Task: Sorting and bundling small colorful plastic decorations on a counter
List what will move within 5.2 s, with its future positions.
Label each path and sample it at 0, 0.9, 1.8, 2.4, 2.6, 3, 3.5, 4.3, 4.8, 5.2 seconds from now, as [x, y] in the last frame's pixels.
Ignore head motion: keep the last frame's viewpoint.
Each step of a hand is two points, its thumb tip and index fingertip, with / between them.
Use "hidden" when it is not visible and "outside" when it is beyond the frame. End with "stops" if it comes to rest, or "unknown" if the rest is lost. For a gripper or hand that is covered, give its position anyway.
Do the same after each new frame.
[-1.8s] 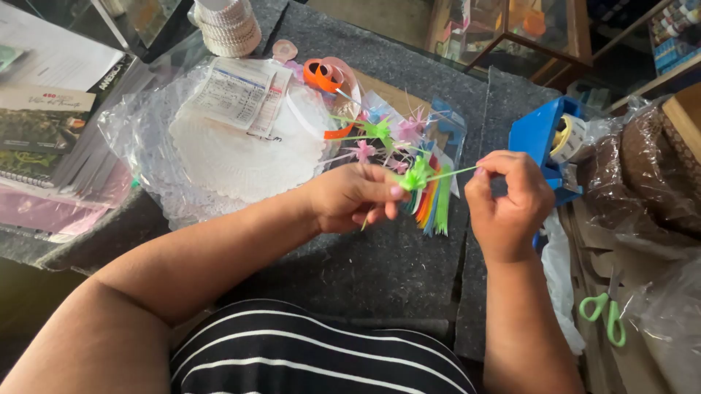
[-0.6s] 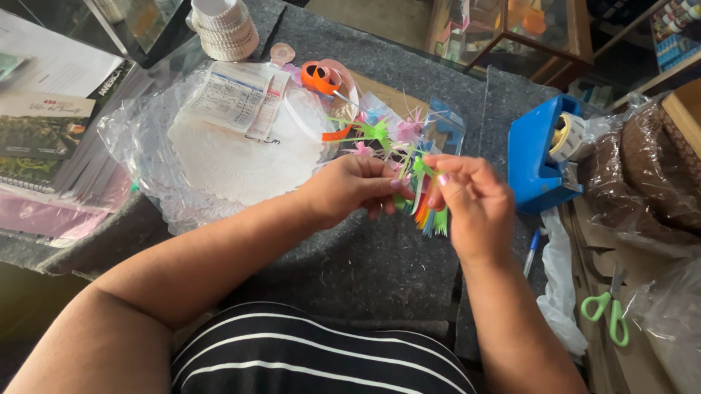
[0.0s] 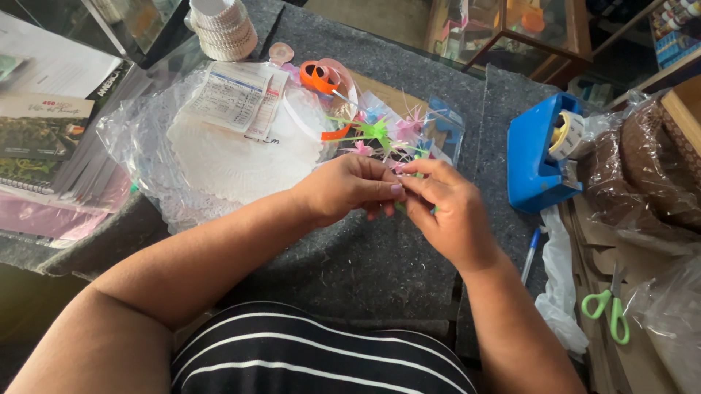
green ribbon pull bow: [415, 196] [405, 203] [408, 186] [421, 172] [415, 172] [400, 177] [394, 180] [413, 159] stops
left hand: [401, 190]/[402, 194] [399, 197]/[399, 200] [401, 180]/[399, 187] [384, 167]/[382, 170] [380, 162]/[378, 166] [378, 157]/[371, 158] [377, 148]/[371, 148] [350, 123]/[354, 108] [367, 138]/[372, 134] [392, 181]/[398, 178]
right hand: [402, 191]/[395, 180] [405, 208]/[408, 207] [419, 177]/[417, 173] [439, 182]/[447, 191] [443, 182]/[449, 195] [429, 199]/[432, 214] [416, 207]/[425, 218] [478, 164]/[485, 163] [437, 222]/[452, 226] [453, 214]/[453, 223]

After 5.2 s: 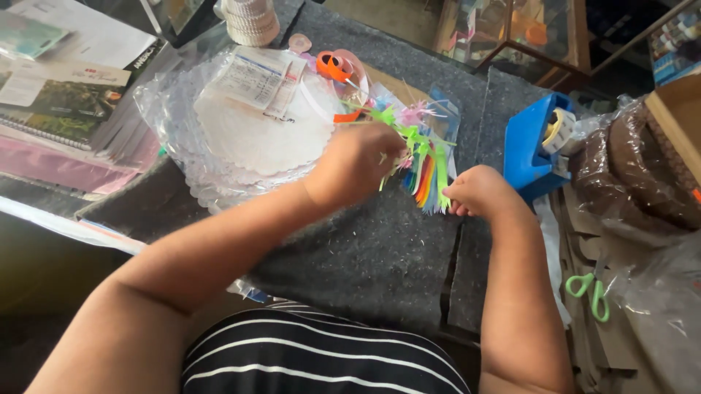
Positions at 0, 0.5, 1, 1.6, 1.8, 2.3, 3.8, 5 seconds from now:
left hand: [395, 155]/[400, 151] [435, 214]/[435, 204] [432, 213]/[423, 194] [427, 204]/[422, 203] [421, 198]/[418, 191] [418, 203]/[418, 190] [416, 199]/[419, 184] [419, 201]/[421, 184]
right hand: [448, 196]/[447, 206] [438, 193]/[441, 207] [434, 194]/[436, 197] [433, 195]/[435, 200] [434, 195]/[435, 199] [437, 193]/[438, 192] [432, 188]/[438, 188] [437, 187]/[443, 190]

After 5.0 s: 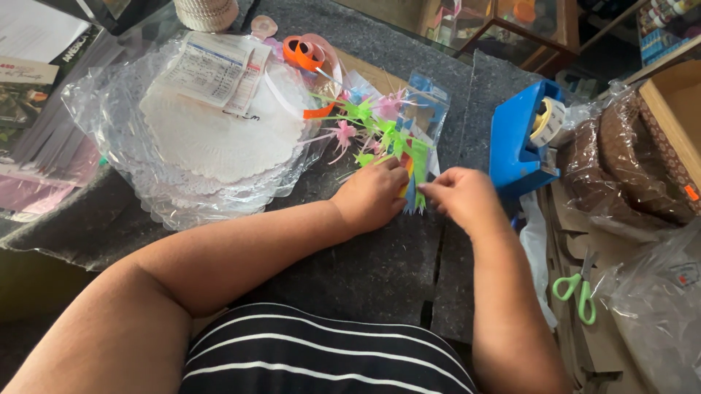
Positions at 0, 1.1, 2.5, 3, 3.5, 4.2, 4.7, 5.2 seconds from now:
green ribbon pull bow: [417, 175] [415, 179] [429, 173] [419, 186] [419, 189] [433, 174] [409, 176] [430, 166]
left hand: [403, 202]/[405, 183] [403, 186]/[408, 180] [418, 182]/[421, 184] [421, 177]/[424, 188] [423, 183]/[424, 190] [419, 181]/[423, 172] [415, 164]/[414, 165] [421, 177]/[421, 164]
right hand: [421, 188]/[428, 191] [407, 203]/[423, 202] [431, 175]/[435, 172] [435, 176]/[435, 173] [432, 184]/[434, 180] [453, 169]/[452, 152] [415, 184]/[419, 173] [431, 169]/[436, 176]

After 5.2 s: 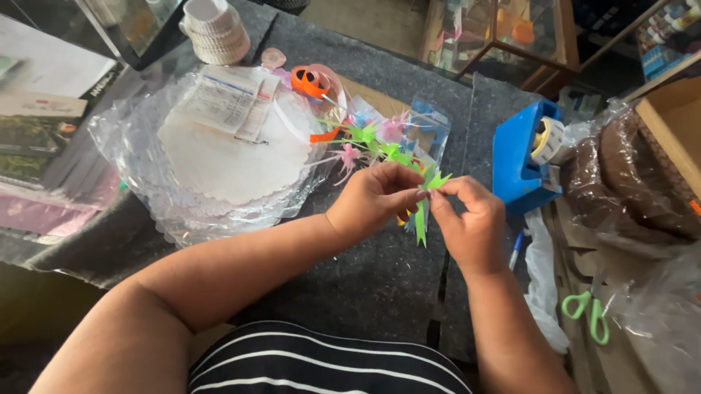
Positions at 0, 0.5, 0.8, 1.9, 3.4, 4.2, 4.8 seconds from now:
green ribbon pull bow: [432, 185] [427, 192] [431, 202] [426, 187] [425, 182] [423, 187] [423, 190]
left hand: [423, 196]/[423, 183] [432, 205]/[427, 193] [428, 201]/[424, 192] [421, 189]/[418, 188] [423, 190]/[422, 185] [420, 196]/[419, 187] [414, 197]/[411, 194]
right hand: [432, 188]/[438, 195] [420, 196]/[428, 207] [424, 194]/[430, 208] [422, 193]/[428, 193] [424, 193]/[429, 191] [426, 191]/[428, 194] [437, 184]/[434, 192]

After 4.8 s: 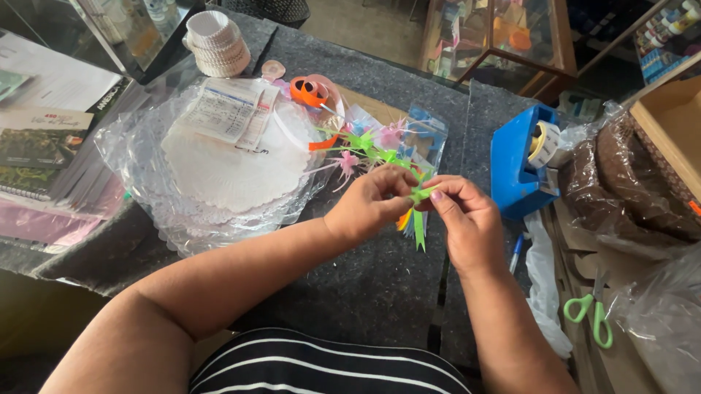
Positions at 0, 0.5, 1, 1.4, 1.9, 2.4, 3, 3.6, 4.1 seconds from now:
left hand: [411, 202]/[408, 199] [417, 212]/[418, 209] [408, 203]/[412, 202] [411, 206]/[416, 202] [412, 206]/[415, 204] [412, 205]/[417, 203] [416, 195]/[416, 182] [422, 203]/[427, 197] [416, 216]/[417, 216]
right hand: [434, 189]/[431, 196] [431, 193]/[442, 194] [444, 194]/[448, 188] [426, 198]/[433, 194] [428, 193]/[438, 188] [425, 194]/[431, 192] [422, 194]/[426, 196] [419, 196]/[421, 199] [418, 206]/[421, 211]

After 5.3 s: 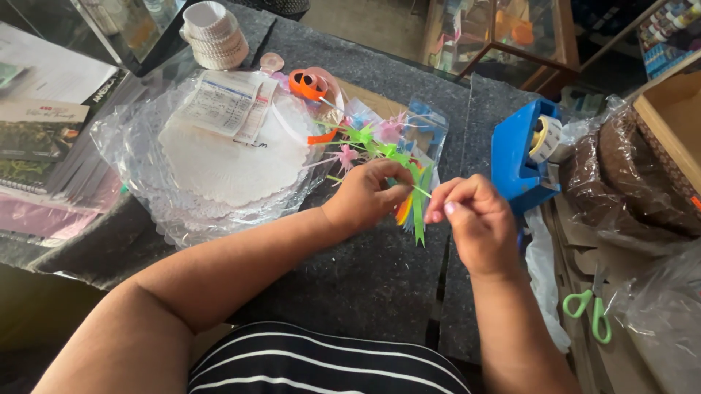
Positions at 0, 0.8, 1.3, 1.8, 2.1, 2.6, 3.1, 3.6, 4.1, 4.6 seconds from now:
green ribbon pull bow: [414, 187] [417, 170] [406, 164] [416, 182] [418, 189] [414, 177] [410, 166] [395, 133] [395, 135] [404, 151]
left hand: [406, 188]/[413, 180] [412, 193]/[420, 190] [410, 182]/[407, 180] [418, 191]/[417, 188] [419, 197]/[416, 193] [413, 185]/[409, 185] [406, 170]/[403, 181] [397, 142]/[393, 156] [399, 140]/[397, 153] [409, 161]/[400, 159]
right hand: [447, 204]/[451, 213] [414, 219]/[416, 225] [421, 219]/[424, 216] [424, 200]/[425, 195] [424, 201]/[420, 198] [432, 200]/[427, 197] [422, 204]/[417, 201] [454, 186]/[450, 182] [408, 175]/[416, 168] [430, 158]/[432, 160]

